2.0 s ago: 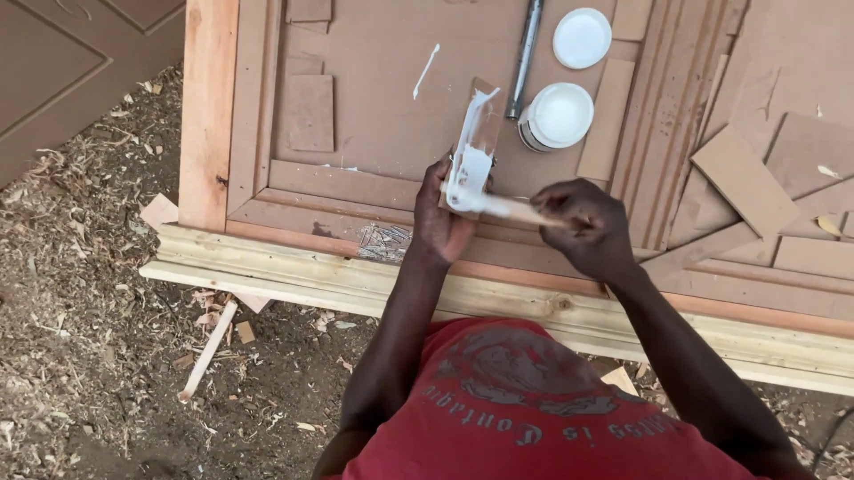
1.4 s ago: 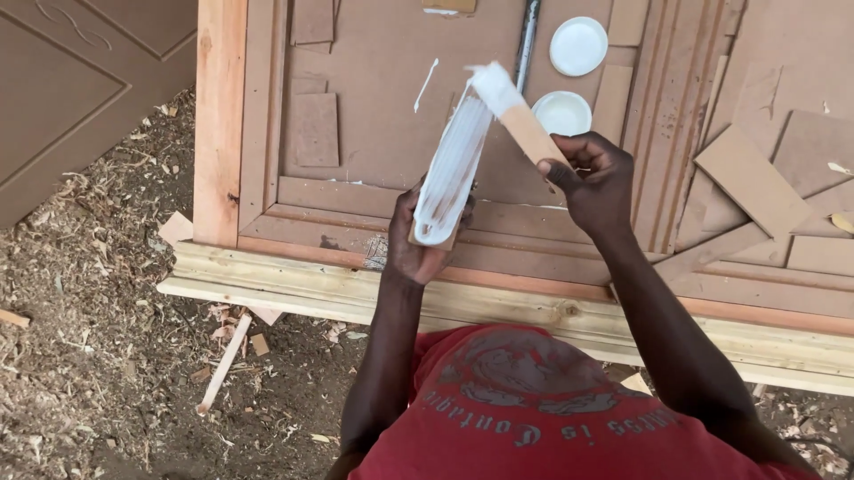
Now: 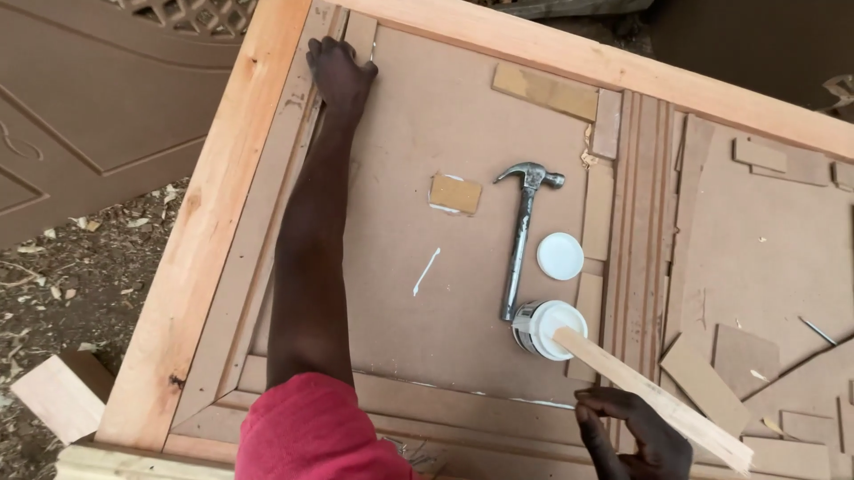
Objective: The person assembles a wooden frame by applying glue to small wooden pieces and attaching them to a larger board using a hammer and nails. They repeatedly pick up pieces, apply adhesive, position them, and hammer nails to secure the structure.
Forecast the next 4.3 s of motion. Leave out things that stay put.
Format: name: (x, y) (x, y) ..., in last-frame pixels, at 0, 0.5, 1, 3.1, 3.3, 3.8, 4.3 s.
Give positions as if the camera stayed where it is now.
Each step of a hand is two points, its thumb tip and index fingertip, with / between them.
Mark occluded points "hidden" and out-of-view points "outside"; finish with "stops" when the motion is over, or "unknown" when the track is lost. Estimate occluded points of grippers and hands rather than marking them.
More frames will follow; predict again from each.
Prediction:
metal claw hammer: (522, 229) (522, 229) (522, 229) (506, 275) (522, 225) (516, 222) (408, 135)
long tan board strip: (359, 40) (348, 55) (338, 69) (338, 69) (338, 69) (338, 69) (334, 47)
right hand: (586, 406)/(582, 400) (521, 410)/(517, 404) (529, 366)/(567, 355) (470, 253)/(504, 240) (478, 243)/(526, 230) (509, 233)/(517, 217) (380, 145)/(412, 112)

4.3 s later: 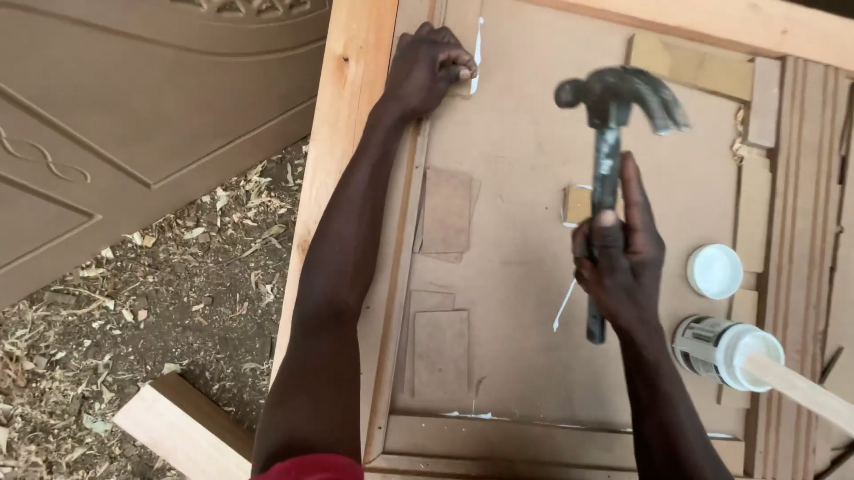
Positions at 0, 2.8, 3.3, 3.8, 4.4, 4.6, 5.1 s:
metal claw hammer: (606, 180) (562, 118) (541, 127) (521, 151) (682, 479) (691, 467) outside
long tan board strip: (463, 47) (466, 72) (467, 72) (457, 80) hidden hidden hidden
left hand: (467, 73)/(472, 77) (435, 59)/(432, 62) (431, 60)/(429, 68) (433, 59)/(429, 68) (534, 137)/(528, 143) (570, 344)/(569, 343) outside
right hand: (607, 214)/(636, 159) (552, 130)/(557, 139) (535, 145)/(548, 86) (528, 146)/(522, 114) outside/(667, 455) outside/(670, 459) outside

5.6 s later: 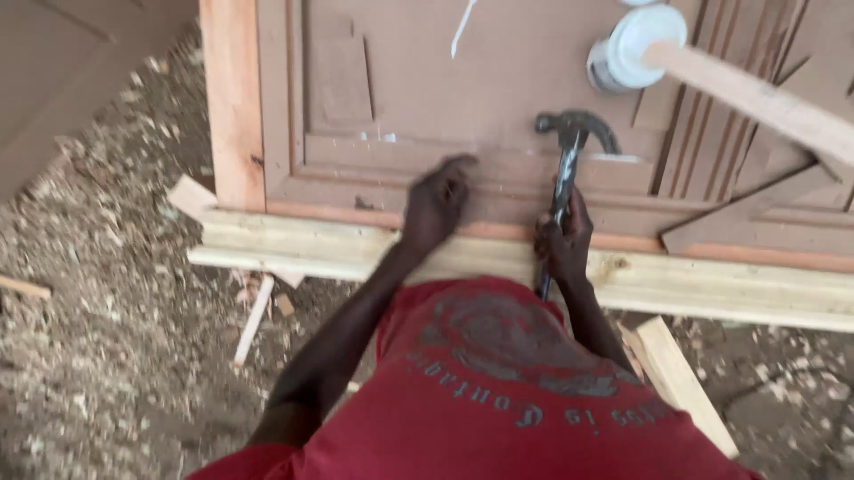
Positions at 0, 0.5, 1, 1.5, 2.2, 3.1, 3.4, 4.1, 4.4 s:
metal claw hammer: (562, 191) (554, 186) (559, 183) (562, 181) (561, 181) (492, 51) outside outside outside
left hand: (469, 189)/(470, 184) (434, 213)/(433, 203) (456, 213)/(455, 212) (461, 221)/(464, 214) (503, 213)/(497, 215) outside outside outside outside
right hand: (546, 216)/(560, 179) (541, 214)/(553, 176) (544, 212)/(554, 173) (545, 212)/(555, 174) (545, 212)/(558, 172) (487, 66)/(491, 40) outside outside outside

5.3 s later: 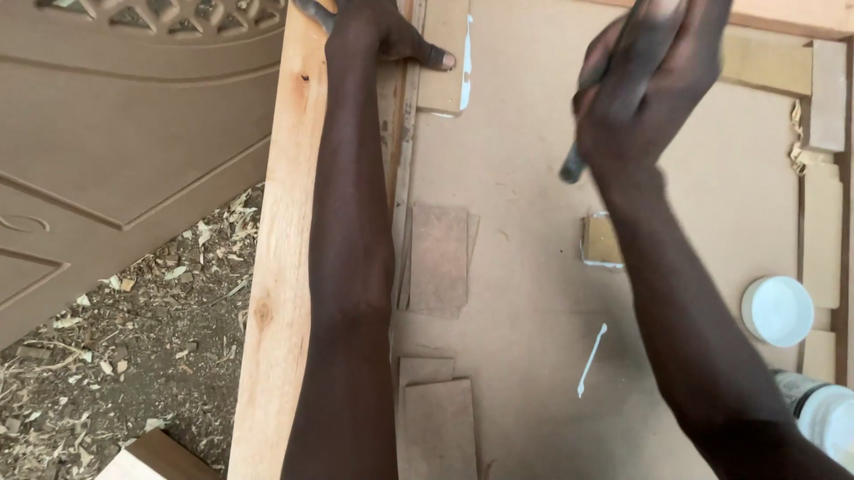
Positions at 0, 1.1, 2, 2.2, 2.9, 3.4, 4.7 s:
metal claw hammer: (638, 47) (536, 49) outside outside outside stops
small brown board piece: (439, 257) (439, 257) (439, 257) (462, 280) (537, 355) outside outside
left hand: (456, 64)/(380, 3) (462, 60)/(397, 7) (446, 46)/outside (483, 234)/(445, 147) (575, 403)/(494, 358) outside outside
right hand: (638, 5)/(607, 24) (551, 32)/(535, 36) outside outside outside outside outside

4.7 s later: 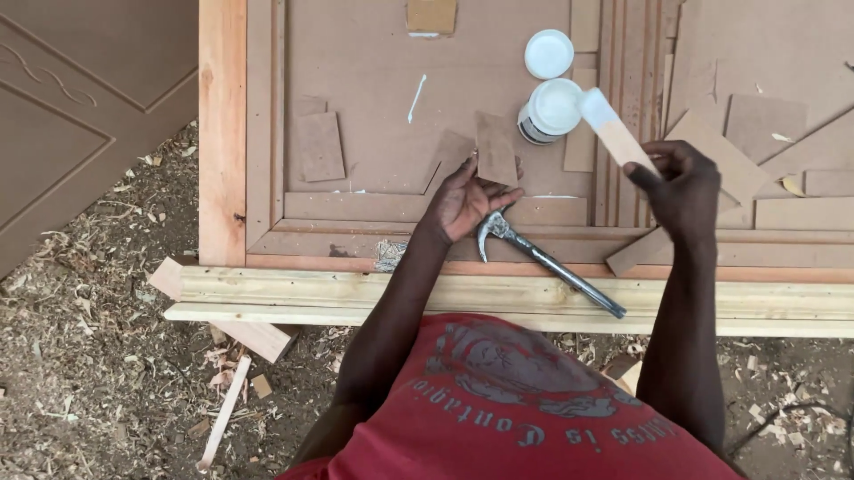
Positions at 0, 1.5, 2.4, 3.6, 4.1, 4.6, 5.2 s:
wooden glue spreader stick: (638, 163) (540, 159) (535, 184) (602, 120) hidden hidden (529, 185)
small brown board piece: (496, 148) (478, 150) (388, 140) stops
small brown board piece: (450, 157) (450, 157) (453, 172) (445, 154) (461, 168) (517, 146) (461, 162)
left hand: (475, 157)/(497, 150) (450, 155)/(468, 147) (461, 206)/(419, 186) (446, 186)/(442, 175) (448, 189)/(442, 188) (504, 182)/(501, 173) (451, 184)/(457, 183)
right hand: (626, 167)/(636, 154) (529, 169)/(537, 163) (521, 189)/(515, 172) (573, 119)/(617, 123) unknown

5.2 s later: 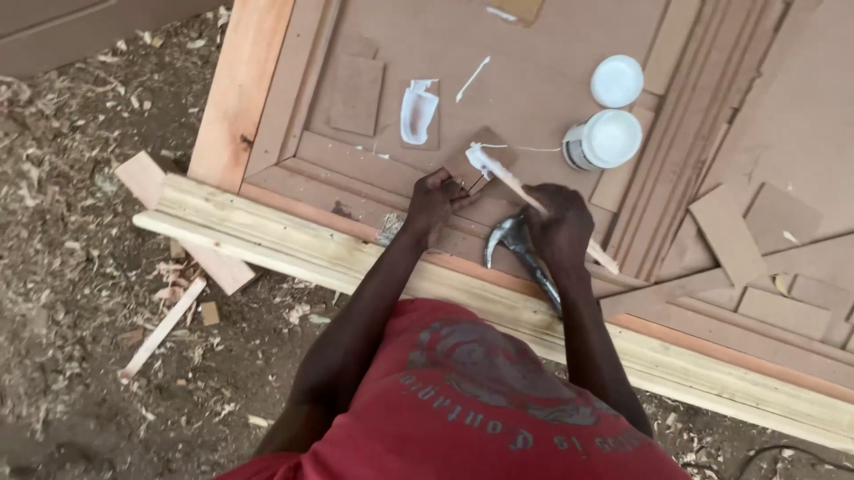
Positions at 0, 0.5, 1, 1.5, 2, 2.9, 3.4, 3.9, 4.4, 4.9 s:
wooden glue spreader stick: (540, 208) (540, 196) (548, 197) (529, 194) (522, 224) (670, 209) (663, 202) (667, 215) stops
small brown board piece: (480, 160) (478, 149) (477, 149) (476, 151) (471, 152) (471, 79) outside outside outside outside
left hand: (464, 180)/(470, 181) (457, 188)/(472, 162) (451, 165)/(467, 164) (456, 171)/(469, 169) (440, 168)/(456, 166) (448, 102)/(450, 100) outside outside (442, 161)/(392, 140) (435, 143)/(414, 147)
right hand: (531, 206)/(528, 187) (526, 195)/(528, 183) (534, 199)/(534, 185) (517, 197)/(519, 181) (509, 216)/(511, 203) (634, 182)/(636, 157) (639, 174)/(647, 165) (621, 194)/(626, 193) (486, 199)/(486, 186) (438, 128)/(430, 135)

